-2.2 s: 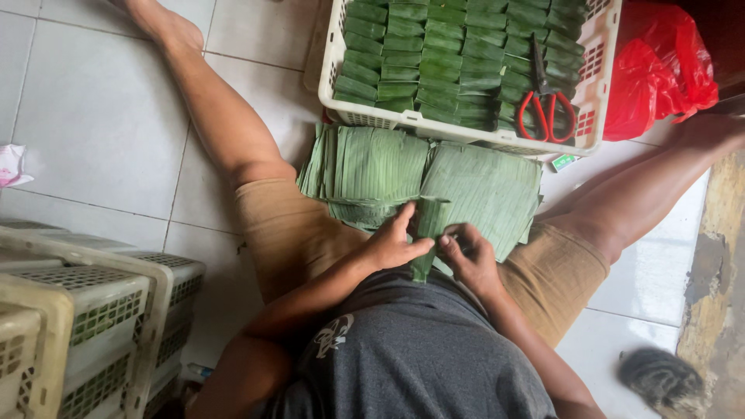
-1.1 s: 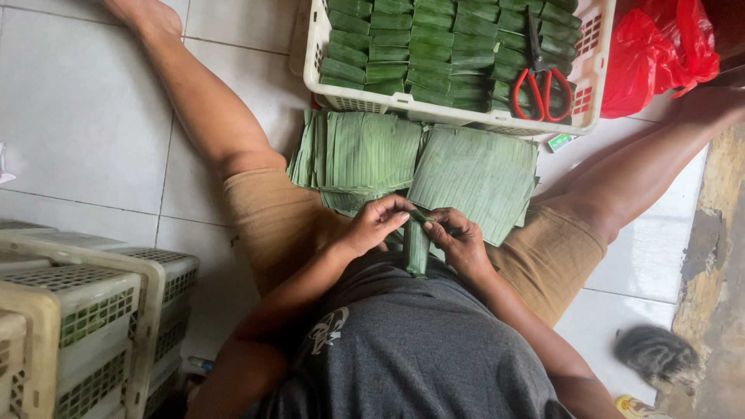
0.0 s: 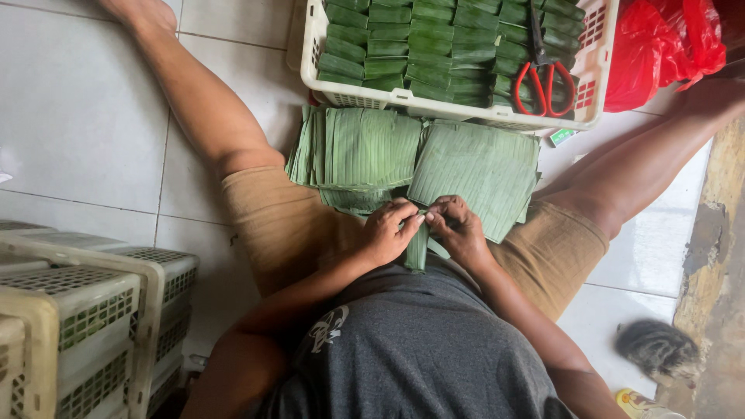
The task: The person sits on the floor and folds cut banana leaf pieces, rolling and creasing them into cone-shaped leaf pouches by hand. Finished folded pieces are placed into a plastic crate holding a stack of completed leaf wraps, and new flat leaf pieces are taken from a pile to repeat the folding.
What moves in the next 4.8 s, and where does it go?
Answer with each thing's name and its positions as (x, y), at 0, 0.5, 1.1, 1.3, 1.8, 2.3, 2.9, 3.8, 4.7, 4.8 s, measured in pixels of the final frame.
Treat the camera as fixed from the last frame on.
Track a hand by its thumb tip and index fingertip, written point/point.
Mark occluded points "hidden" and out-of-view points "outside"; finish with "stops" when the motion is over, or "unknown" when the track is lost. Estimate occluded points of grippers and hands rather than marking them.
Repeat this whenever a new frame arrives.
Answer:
rolled banana leaf pouch: (417, 243) (410, 221) (415, 226) (412, 228) (411, 227) (349, 176) hidden hidden hidden hidden
green banana leaf piece: (371, 148) (371, 148) (371, 148) (371, 148) (371, 148) (371, 148) (371, 148) (423, 177) (409, 185) (407, 187)
left hand: (421, 215)/(414, 214) (408, 190)/(416, 194) (420, 197)/(422, 196) (423, 206)/(423, 202) (422, 199)/(423, 199) (346, 170)/(357, 149) (326, 154)/(325, 130) (415, 200)/(412, 203) (401, 167)/(415, 169) (400, 168)/(414, 168)
right hand: (427, 216)/(428, 216) (434, 219)/(426, 210) (428, 226)/(440, 187) (427, 235)/(438, 197) (428, 224)/(441, 202) (474, 190)/(475, 181) (473, 187)/(473, 174) (428, 178)/(423, 181) (481, 85)/(485, 76) (473, 67)/(470, 47)

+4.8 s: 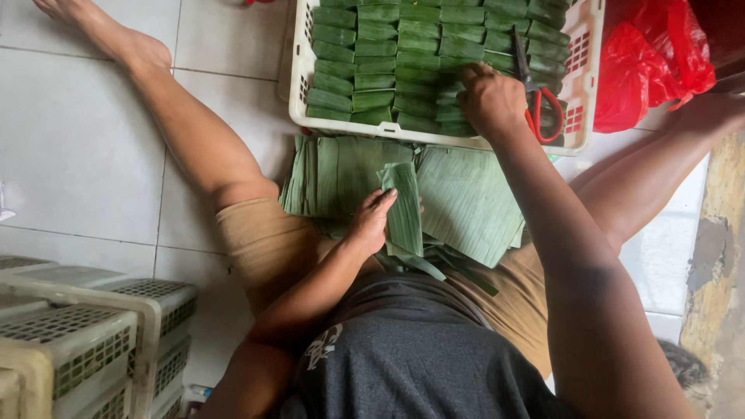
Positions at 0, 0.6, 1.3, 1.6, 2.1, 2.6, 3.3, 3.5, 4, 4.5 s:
small black stapler: hidden hidden hidden hidden hidden hidden (484, 204) (479, 207) (471, 213) (461, 221)
green banana leaf piece: (403, 209) (401, 208) (408, 219) (423, 215) (411, 218) (405, 233) (457, 197) (451, 203) hidden hidden
small folded banana leaf packet: hidden (481, 94) (406, 218) (423, 210) hidden hidden hidden hidden hidden hidden
pale banana leaf wrapper: (468, 203) (468, 203) (468, 203) (468, 203) (468, 203) (468, 203) (438, 206) (437, 209) (429, 230) (413, 226)
left hand: (395, 190)/(409, 190) (393, 196)/(406, 189) (404, 200)/(406, 198) (416, 211)/(421, 206) (398, 199)/(406, 200) (408, 237)/(405, 228) (418, 177)/(411, 176) (406, 187)/(409, 184) (421, 217)/(425, 197) (414, 218)/(418, 209)
right hand: (463, 90)/(460, 70) (475, 102)/(484, 83) (434, 244)/(422, 223) (431, 218)/(441, 214) (414, 237)/(416, 216) (415, 244)/(415, 225) (461, 197)/(463, 188) (455, 201)/(458, 193) (430, 217)/(426, 204) (449, 214)/(445, 193)

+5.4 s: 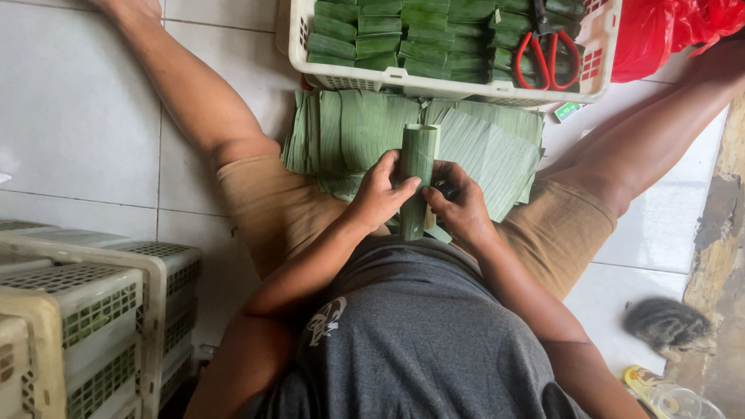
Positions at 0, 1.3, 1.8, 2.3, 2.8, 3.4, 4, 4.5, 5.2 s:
small black stapler: (447, 190) (457, 182) (456, 188) (456, 193) (446, 203) (433, 217) (440, 192) (473, 191) (465, 195)
pale banana leaf wrapper: (417, 180) (416, 220) (421, 219) (420, 227) (409, 213) (389, 234) (390, 223) (422, 162) (421, 219)
left hand: (417, 180)/(412, 155) (409, 180)/(415, 176) (412, 173)/(421, 172) (426, 187)/(422, 181) (411, 165)/(424, 175) (416, 195)/(414, 192) (411, 185)/(414, 194) (408, 173)/(420, 146) (420, 197)/(422, 186)
right hand: (426, 192)/(427, 172) (433, 174)/(434, 173) (433, 186)/(432, 179) (436, 187)/(441, 184) (447, 179)/(442, 177) (415, 229)/(425, 187) (434, 202)/(435, 169) (451, 196)/(463, 164) (438, 193)/(443, 185)

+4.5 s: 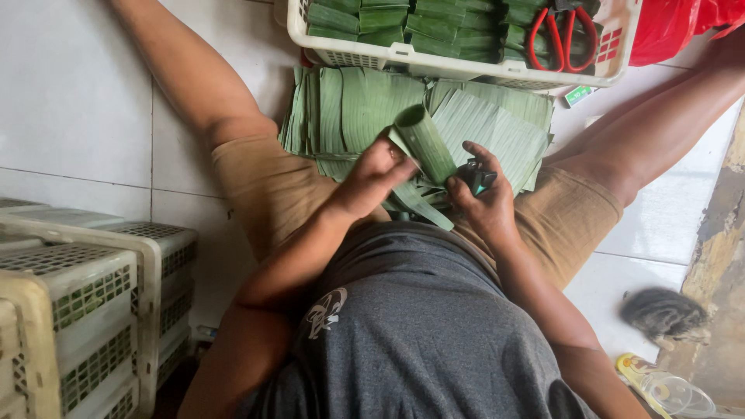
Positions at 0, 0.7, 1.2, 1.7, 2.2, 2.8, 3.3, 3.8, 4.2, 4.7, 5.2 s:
small black stapler: (476, 177) (468, 181) hidden hidden hidden hidden (431, 203) (426, 201) (464, 174) (463, 166) (446, 175)
pale banana leaf wrapper: (426, 145) (423, 205) (414, 226) (415, 221) (416, 223) (406, 207) (401, 216) (395, 219) (399, 195) (378, 186) (341, 184)
left hand: (411, 158)/(424, 129) (422, 182)/(424, 171) (415, 193)/(417, 189) (400, 192)/(409, 189) (419, 198)/(411, 190) (407, 171)/(416, 178) (414, 186)/(414, 183) (412, 185)/(413, 183) (395, 162)/(409, 163) (372, 156)/(385, 146) (324, 163)/(340, 142)
right hand: (453, 182)/(468, 149) (441, 179)/(446, 170) (424, 204)/(427, 189) (426, 200)/(426, 191) (428, 196)/(434, 189) (429, 197)/(424, 185) (414, 220)/(425, 179) (411, 209)/(431, 190) (458, 179)/(454, 168) (460, 168)/(454, 163) (431, 185)/(434, 164)

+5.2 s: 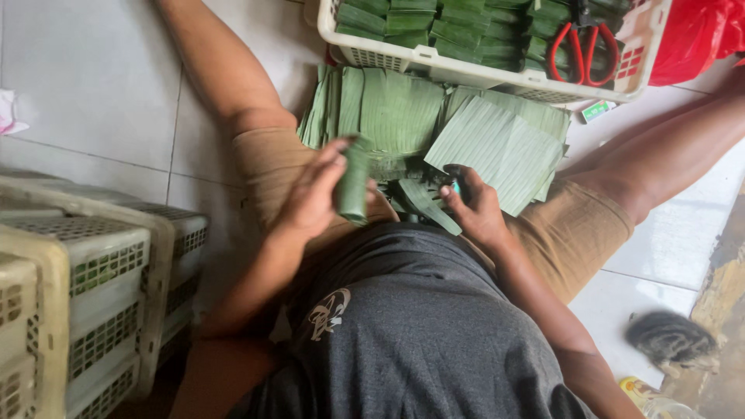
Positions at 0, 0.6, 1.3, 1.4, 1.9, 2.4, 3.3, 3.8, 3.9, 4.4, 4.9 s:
small black stapler: (458, 180) (437, 203) (429, 206) (428, 207) (470, 185) (467, 181) (464, 181) (459, 186) (458, 186) (462, 186) (466, 185)
pale banana leaf wrapper: (354, 180) (399, 213) (396, 225) (395, 227) (388, 195) hidden hidden hidden hidden hidden hidden
green banana leaf piece: (399, 112) (399, 112) (399, 112) (399, 112) (399, 112) (399, 112) (399, 112) (403, 114) (408, 115) (434, 151) (438, 175)
left hand: (340, 158)/(357, 140) (410, 181)/(412, 178) (420, 196)/(416, 192) (419, 198)/(414, 194) (386, 163)/(400, 166) unknown
right hand: (442, 189)/(447, 169) (419, 213)/(441, 172) (420, 218)/(436, 198) (418, 215)/(435, 200) (456, 190)/(462, 173) (457, 186)/(461, 173) (457, 184)/(459, 164) (451, 188)/(451, 169) (448, 192)/(453, 171) (462, 167)/(453, 158) (440, 187)/(437, 176)

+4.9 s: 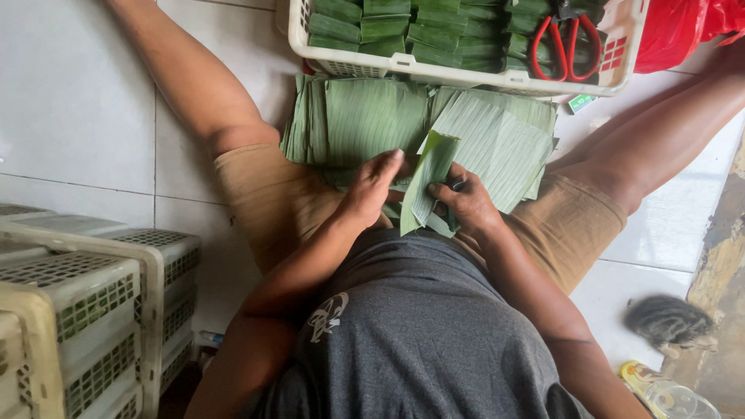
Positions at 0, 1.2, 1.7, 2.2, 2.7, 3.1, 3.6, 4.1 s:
green banana leaf piece: (426, 182) (393, 164) (406, 156) (413, 156) (413, 165) (430, 176) stops
small folded banana leaf packet: hidden hidden (494, 4) (420, 163) (423, 166) (430, 186) hidden hidden
left hand: (401, 159)/(408, 168) (395, 154)/(403, 145) (416, 152)/(421, 146) (408, 135)/(413, 148) (412, 158)/(417, 153) (422, 174)/(435, 171) (419, 178)/(429, 174) (425, 182)/(431, 168)
right hand: (431, 188)/(427, 177) (499, 14)/outside (493, 15)/outside (440, 170)/(438, 154) (441, 197)/(445, 183) (445, 178)/(453, 173) (429, 212)/(425, 200) (436, 189)/(442, 176)

